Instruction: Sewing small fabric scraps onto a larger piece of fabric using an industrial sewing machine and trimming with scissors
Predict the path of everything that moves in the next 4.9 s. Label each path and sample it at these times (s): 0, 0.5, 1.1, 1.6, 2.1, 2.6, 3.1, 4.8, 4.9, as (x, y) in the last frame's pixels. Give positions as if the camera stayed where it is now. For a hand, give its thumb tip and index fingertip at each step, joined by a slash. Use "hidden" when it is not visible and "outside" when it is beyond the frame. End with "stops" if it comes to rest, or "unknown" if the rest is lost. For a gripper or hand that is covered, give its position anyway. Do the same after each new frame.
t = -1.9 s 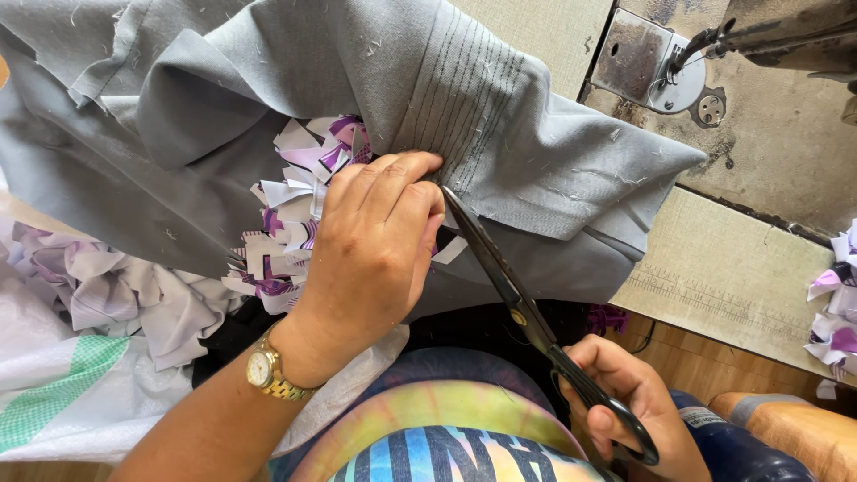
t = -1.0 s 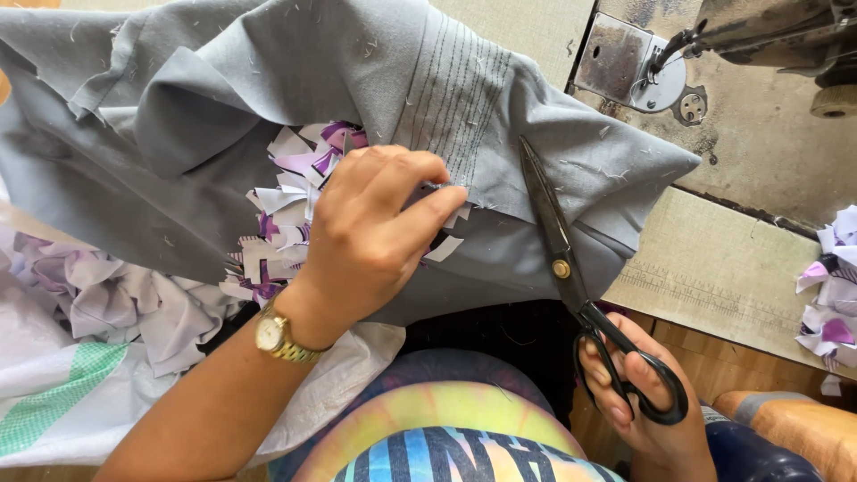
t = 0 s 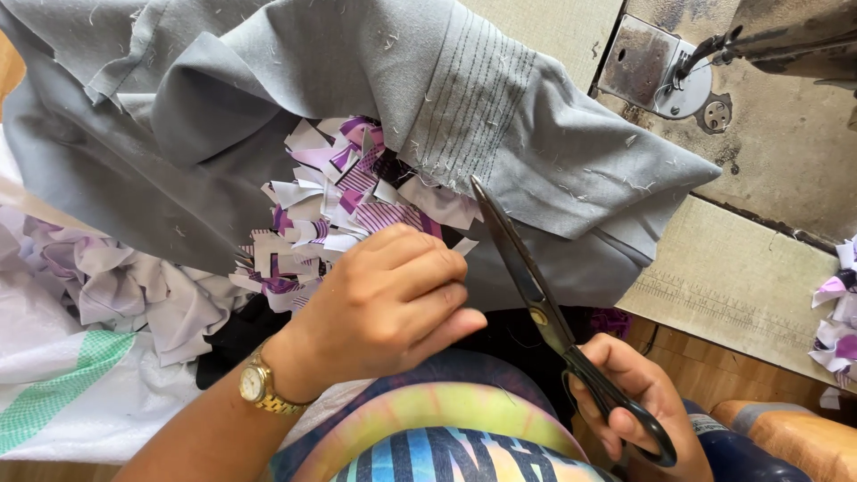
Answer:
black tailor scissors: (544, 319) (551, 323) (525, 309) (557, 309) (558, 317) (521, 316) (532, 310) (780, 288) (779, 279)
gray fabric with sewn-on scraps: (368, 141) (375, 132) (369, 141) (369, 141) (370, 119) (365, 140) (365, 140) (448, 161) (454, 159)
left hand: (477, 304)/(464, 282) (423, 172)/(422, 186) (426, 203)/(415, 221) (501, 346)/(489, 324) (406, 151)/(407, 160) (414, 196)/(408, 215) (440, 245)/(437, 249) outside (588, 6)/outside
right hand: (612, 417)/(583, 393) (633, 428)/(586, 398) (606, 416)/(573, 382) (621, 414)/(597, 381) (635, 423)/(597, 395) (599, 412)/(564, 387) (597, 409)/(574, 383) (744, 360)/(779, 362) (740, 346)/(778, 350)

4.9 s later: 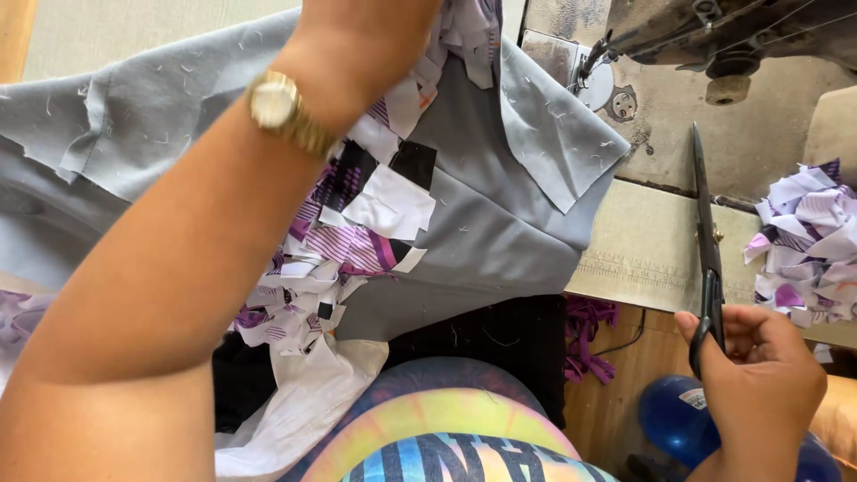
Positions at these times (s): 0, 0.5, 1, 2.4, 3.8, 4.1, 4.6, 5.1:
black tailor scissors: (708, 246) (709, 213) (710, 210) (710, 210) (723, 162) (748, 118) (753, 173) (753, 173)
gray fabric with sewn-on scraps: (375, 181) (364, 163) (306, 162) (390, 228) (443, 242) (451, 239) (450, 219) (469, 223)
left hand: (456, 38)/(464, 29) (406, 229)/(419, 157) (350, 210)/(373, 163) (497, 207)/(514, 183) (519, 241)/(541, 126) (590, 213)/(612, 139) (515, 127)/(537, 64) (533, 166)/(521, 80)
right hand: (685, 314)/(719, 312) (658, 289)/(708, 268) (657, 285)/(683, 252) (515, 250)/(544, 182) (650, 228)/(698, 185) (670, 187)/(720, 143) (576, 217)/(626, 144) (520, 221)/(606, 133)

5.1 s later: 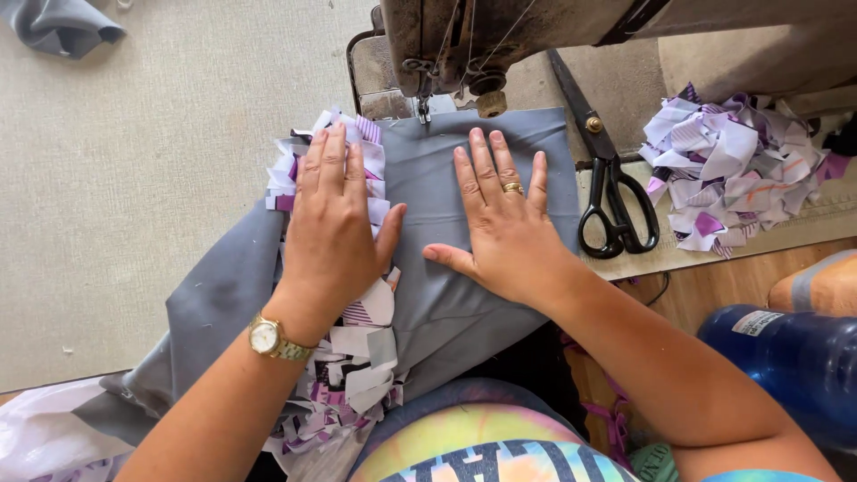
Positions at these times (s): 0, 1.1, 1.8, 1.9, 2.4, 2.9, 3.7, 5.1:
black tailor scissors: (596, 134) (595, 132) (627, 99) stops
gray fabric with sewn-on scraps: (375, 274) (398, 274) (400, 283) (402, 280) (415, 266) (423, 262) (380, 272) (410, 255)
left hand: (404, 207)/(358, 144) (417, 226)/(408, 161) (423, 208)/(409, 143) (420, 205)/(405, 139) (429, 192)/(412, 124) (434, 188)/(417, 121) (175, 260)/(160, 256) (264, 299)/(289, 252)
right hand: (423, 253)/(458, 151) (606, 231)/(614, 202) (429, 235)/(445, 158) (433, 240)/(448, 154) (452, 227)/(465, 137) (457, 223)/(468, 135) (567, 335)/(552, 308) (425, 379)/(417, 317)

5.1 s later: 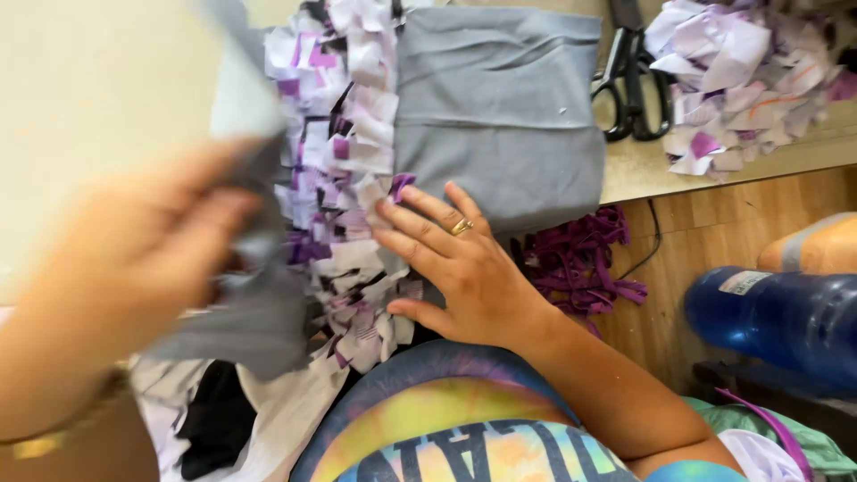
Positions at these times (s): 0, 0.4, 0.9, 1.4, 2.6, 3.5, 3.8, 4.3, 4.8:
gray fabric with sewn-on scraps: (375, 174) (402, 159) (373, 158) (382, 154) (383, 169) (380, 173) (389, 174) (390, 178) (383, 180)
white and purple fabric scrap: (704, 146) (704, 146) (704, 146) (699, 144) (427, 72) (441, 59) (444, 53) (438, 54) (435, 55)
left hand: (215, 221)/(245, 174) (438, 220)/(446, 131) (387, 167)/(292, 102) (410, 148)/(377, 44) (408, 89)/(397, 92) (288, 90)/(276, 23) (418, 121)/(426, 55) (416, 137)/(366, 48) (431, 147)/(407, 55)
right hand: (387, 302)/(378, 235) (502, 244)/(502, 201) (533, 216)/(542, 191) (685, 157)/(699, 154) (448, 45)/(450, 55) (469, 42)/(456, 36) (459, 41)/(456, 36) (453, 43)/(451, 37) (450, 45)/(447, 39)

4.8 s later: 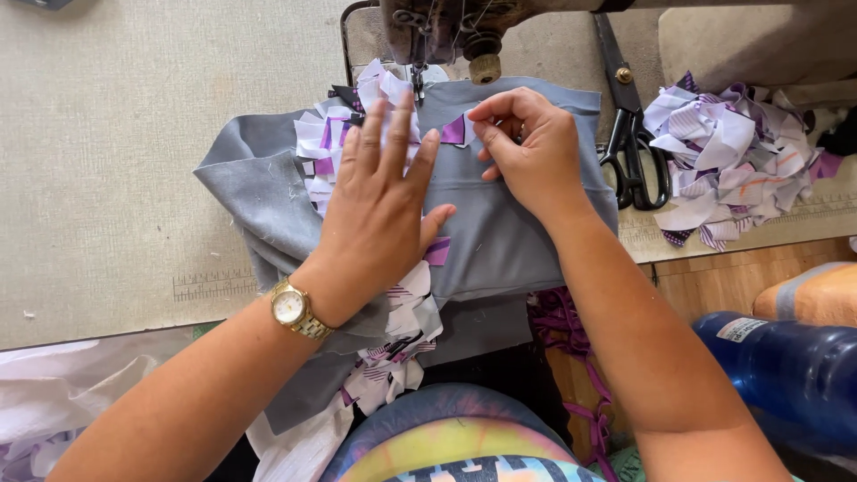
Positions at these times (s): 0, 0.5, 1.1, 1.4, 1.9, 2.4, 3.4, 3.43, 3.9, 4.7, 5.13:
gray fabric with sewn-on scraps: (404, 238) (408, 239) (408, 236) (409, 237) (409, 237) (409, 237) (412, 230) (412, 230) (411, 230) (415, 222) (416, 222)
white and purple fabric scrap: (459, 130) (462, 130) (456, 140) (449, 119) (434, 131) (429, 115) (427, 105) (427, 105) (429, 102) (424, 97) (424, 97)
left hand: (453, 213)/(436, 133) (446, 187)/(420, 110) (452, 151)/(458, 107) (437, 112)/(424, 124) (425, 124)/(407, 134) (411, 108)/(397, 114) (394, 91)/(386, 97) (395, 90)/(386, 96) (396, 91)/(387, 95) (388, 107)/(404, 91) (391, 139)/(412, 120)
right hand: (474, 124)/(472, 120) (476, 126)/(473, 120) (468, 140)/(471, 138) (468, 129)/(468, 121) (454, 139)/(453, 123) (454, 128)/(442, 115) (449, 135)/(440, 90) (449, 134)/(440, 89) (452, 137)/(440, 97) (493, 166)/(487, 125) (734, 200)/(735, 174)

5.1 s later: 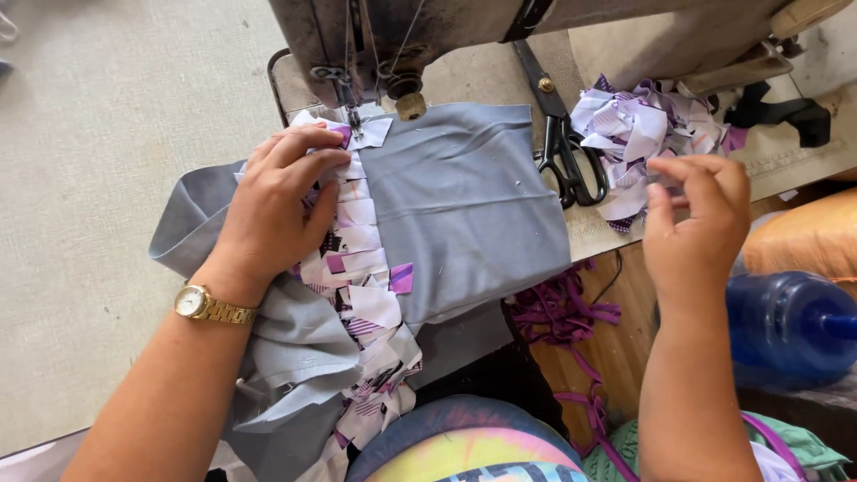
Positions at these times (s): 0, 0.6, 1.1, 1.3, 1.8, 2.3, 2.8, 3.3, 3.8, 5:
gray fabric with sewn-on scraps: (368, 258) (359, 278) (356, 279) (356, 277) (357, 277) (356, 275) (359, 267) stops
pink and black striped fabric scrap: hidden (665, 158) (674, 145) (659, 146) (674, 136) (662, 144) (522, 209) (416, 241) (363, 148) (364, 160)
left hand: (330, 182)/(347, 161) (324, 182)/(338, 166) (320, 179)/(336, 169) (319, 180)/(337, 169) (320, 179)/(336, 167) (323, 180)/(337, 168) (290, 165)/(307, 141) (399, 254)/(393, 254) (335, 157)/(316, 168) (353, 199)/(355, 169)
right hand: (657, 186)/(652, 163) (669, 150)/(686, 143) (699, 146)/(704, 122) (686, 143)/(698, 128) (717, 125)/(721, 121) (693, 137)/(709, 129) (539, 184)/(545, 174) (445, 233)/(447, 223) (395, 145)/(393, 134) (377, 172)/(373, 153)

